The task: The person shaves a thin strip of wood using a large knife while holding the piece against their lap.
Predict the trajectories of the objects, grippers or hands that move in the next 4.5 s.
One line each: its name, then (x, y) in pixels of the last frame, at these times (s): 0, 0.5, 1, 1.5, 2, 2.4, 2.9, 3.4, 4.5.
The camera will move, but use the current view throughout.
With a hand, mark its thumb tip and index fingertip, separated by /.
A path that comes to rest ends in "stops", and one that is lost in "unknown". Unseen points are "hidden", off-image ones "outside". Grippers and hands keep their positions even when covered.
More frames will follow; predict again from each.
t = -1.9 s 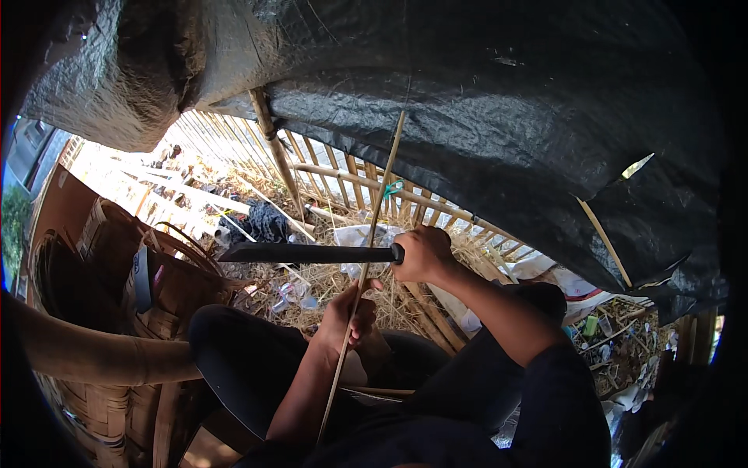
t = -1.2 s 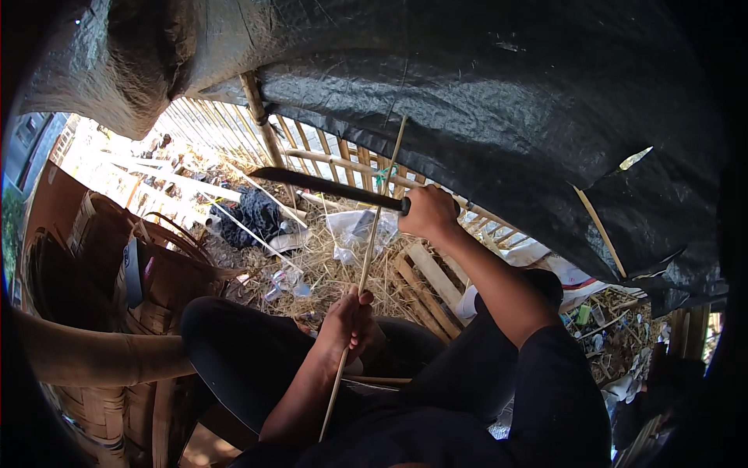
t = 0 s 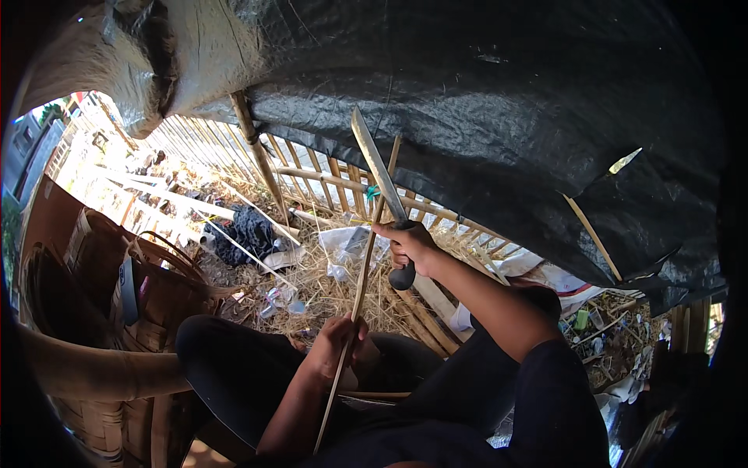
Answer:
large dark machete knife: (386, 187) (362, 210) (323, 247) (348, 199) (321, 274) (314, 288) (323, 292) (337, 225) (329, 287)
thin bamboo strip: (360, 292) (356, 303) (354, 303) (364, 306) (339, 304) (348, 299) (351, 303) (359, 307) (345, 301)
left hand: (348, 310)/(363, 331) (337, 287)/(367, 296) (346, 293)/(359, 304) (360, 304)/(370, 323) (330, 298)/(344, 308) (341, 299)/(345, 318) (346, 302)/(360, 324) (355, 310)/(366, 332) (338, 295)/(346, 317)
right hand: (376, 225)/(385, 238) (362, 260)/(376, 262) (375, 283)/(390, 275) (404, 228)/(409, 225) (383, 277)/(389, 271) (374, 295)/(392, 284) (367, 291)/(398, 273) (377, 247)/(409, 246) (374, 282)/(401, 263)

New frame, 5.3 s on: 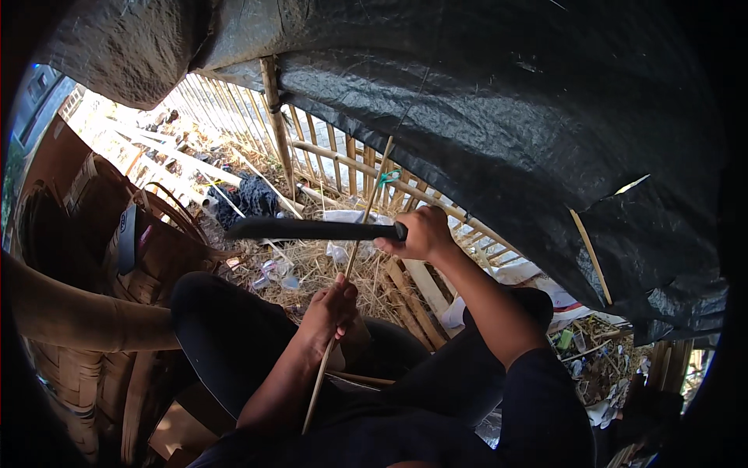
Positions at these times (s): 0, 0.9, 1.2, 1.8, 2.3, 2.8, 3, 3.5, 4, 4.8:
large dark machete knife: (333, 230) (344, 223) (348, 231) (335, 252) (326, 275) (313, 282) (320, 253) (314, 274) (349, 208) (332, 261)
thin bamboo strip: (347, 281) (344, 276) (346, 280) (365, 284) (362, 285) (355, 281) (353, 276) (356, 277) (361, 280) (354, 272)
left hand: (341, 272)/(350, 294) (338, 267)/(347, 291) (340, 268)/(351, 292) (362, 274)/(371, 301) (359, 278)/(368, 303) (351, 276)/(362, 300) (350, 273)/(360, 296) (348, 275)/(361, 302) (353, 277)/(359, 305) (348, 270)/(348, 294)
right hand: (376, 242)/(408, 233) (403, 266)/(407, 257) (395, 268)/(413, 267) (388, 274)/(408, 275) (370, 283)/(402, 273) (358, 287)/(389, 265) (365, 267)/(398, 252) (365, 276)/(399, 256) (384, 237)/(414, 238) (404, 251)/(407, 243)

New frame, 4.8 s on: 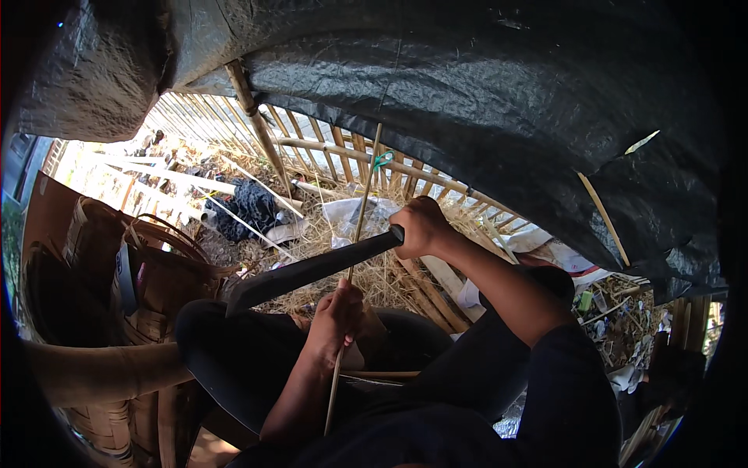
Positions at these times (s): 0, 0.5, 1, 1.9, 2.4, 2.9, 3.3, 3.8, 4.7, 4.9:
large dark machete knife: (330, 263) (303, 274) (322, 244) (304, 251) (336, 224) (355, 165) (356, 171) (332, 256) (341, 192) (317, 268)
thin bamboo strip: (351, 276) (349, 280) (335, 278) (354, 278) (356, 282) (360, 284) (350, 288) (357, 297) (355, 290) (349, 287)
left hand: (345, 275)/(349, 301) (343, 278)/(352, 306) (326, 277)/(338, 305) (341, 275)/(352, 307) (349, 283)/(356, 316) (354, 278)/(361, 306) (344, 258)/(364, 272) (355, 268)/(368, 285) (346, 277)/(362, 295) (339, 280)/(353, 295)
right hand: (404, 242)/(406, 232) (379, 255)/(380, 244) (392, 233)/(396, 223) (381, 245)/(384, 235) (406, 219)/(408, 210) (416, 205)/(423, 204) (399, 223)/(410, 223) (382, 258)/(412, 249) (378, 225)/(408, 216) (367, 262)/(395, 238)

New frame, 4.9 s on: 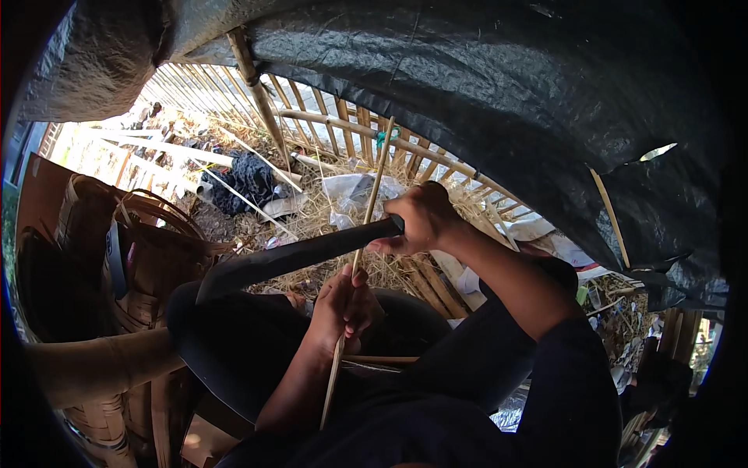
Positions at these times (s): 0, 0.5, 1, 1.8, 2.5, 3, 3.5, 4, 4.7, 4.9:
large dark machete knife: (321, 248) (342, 202) (327, 239) (341, 232) (371, 142) (360, 205) (427, 114) (348, 233) (362, 183) (338, 234)
thin bamboo strip: (355, 270) (359, 266) (359, 271) (362, 277) (372, 276) (367, 273) (362, 271) (364, 274) stops
left hand: (344, 263)/(359, 280) (347, 259)/(362, 277) (349, 260)/(364, 281) (355, 263)/(365, 284) (362, 268)/(371, 287) (359, 266)/(367, 285) (352, 259)/(366, 278) (361, 257)/(373, 279) (359, 261)/(373, 282) (359, 263)/(372, 284)
right hand: (375, 244)/(405, 219) (388, 216)/(424, 198) (377, 239)/(411, 216) (388, 230)/(420, 206) (414, 175)/(439, 173) (405, 211)/(438, 193) (458, 144)/(464, 174) (402, 238)/(430, 223) (404, 204)/(435, 198) (380, 246)/(416, 216)

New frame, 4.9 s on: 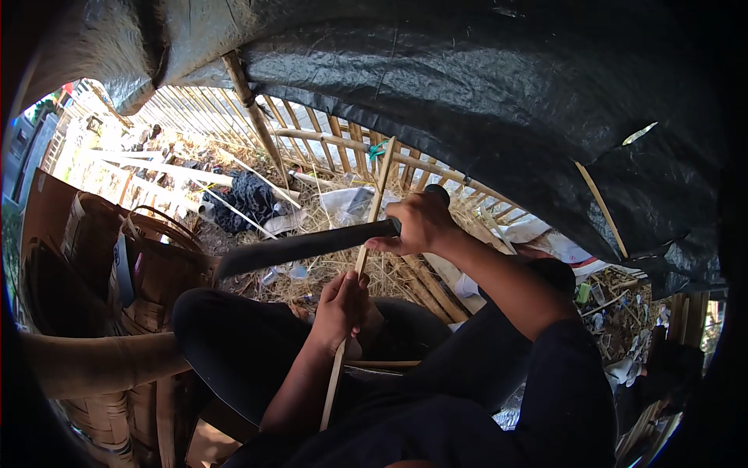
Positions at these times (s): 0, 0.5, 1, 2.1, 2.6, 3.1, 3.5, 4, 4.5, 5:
large dark machete knife: (330, 241) (345, 225) (362, 154) (392, 144) (412, 164) (396, 173) (384, 188) (391, 162) (395, 99) (313, 249)
thin bamboo strip: (355, 280) (358, 283) (363, 280) (371, 280) (361, 277) (340, 274) (337, 279) (373, 287) (357, 279) (347, 268)
left hand: (350, 266)/(363, 285) (351, 270)/(365, 289) (356, 274)/(370, 293) (363, 275)/(376, 295) (351, 267)/(368, 287) (333, 252)/(349, 269) (334, 250)/(350, 264) (373, 267)/(385, 287) (348, 273)/(372, 289) (336, 260)/(355, 279)
right hand: (368, 249)/(403, 221) (381, 225)/(410, 198) (402, 173)/(436, 172) (426, 175)/(444, 176) (432, 177)/(453, 207) (427, 222)/(446, 227) (413, 241)/(426, 241) (389, 208)/(408, 218) (403, 169)/(419, 174) (384, 237)/(386, 225)

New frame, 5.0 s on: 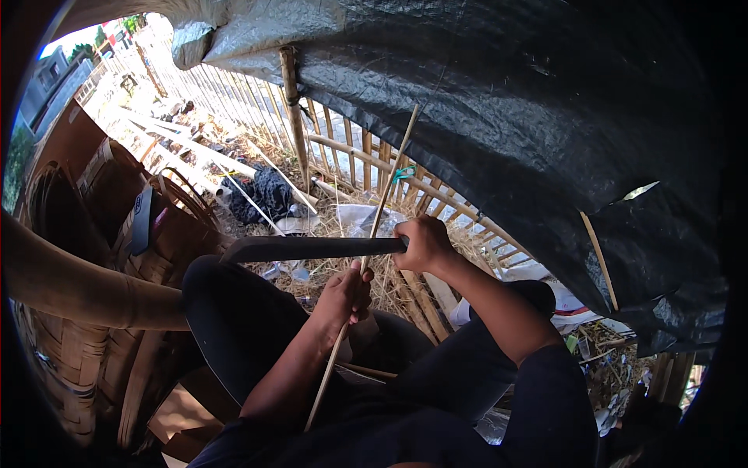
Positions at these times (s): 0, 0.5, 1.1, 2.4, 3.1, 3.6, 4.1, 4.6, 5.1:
large dark machete knife: (332, 247) (341, 226) (348, 238) (362, 202) (371, 187) (345, 237) (341, 220) (337, 235) (336, 246)
thin bamboo strip: (363, 267) (353, 254) (373, 260) (368, 255) (369, 259) (364, 261) (360, 257) (365, 261) (368, 255)
left hand: (355, 258)/(368, 278) (341, 256)/(356, 277) (361, 266)/(371, 289) (355, 265)/(367, 287) (355, 269)/(366, 291) (359, 264)/(362, 292) (350, 261)/(360, 290) (356, 268)/(366, 292) (354, 266)/(368, 289)
right hand: (399, 248)/(402, 238) (403, 227)/(407, 217) (406, 230)/(410, 217) (422, 221)/(426, 216) (425, 209)/(431, 205) (410, 235)/(415, 226) (401, 243)/(408, 233) (398, 249)/(406, 241) (402, 246)/(408, 235)

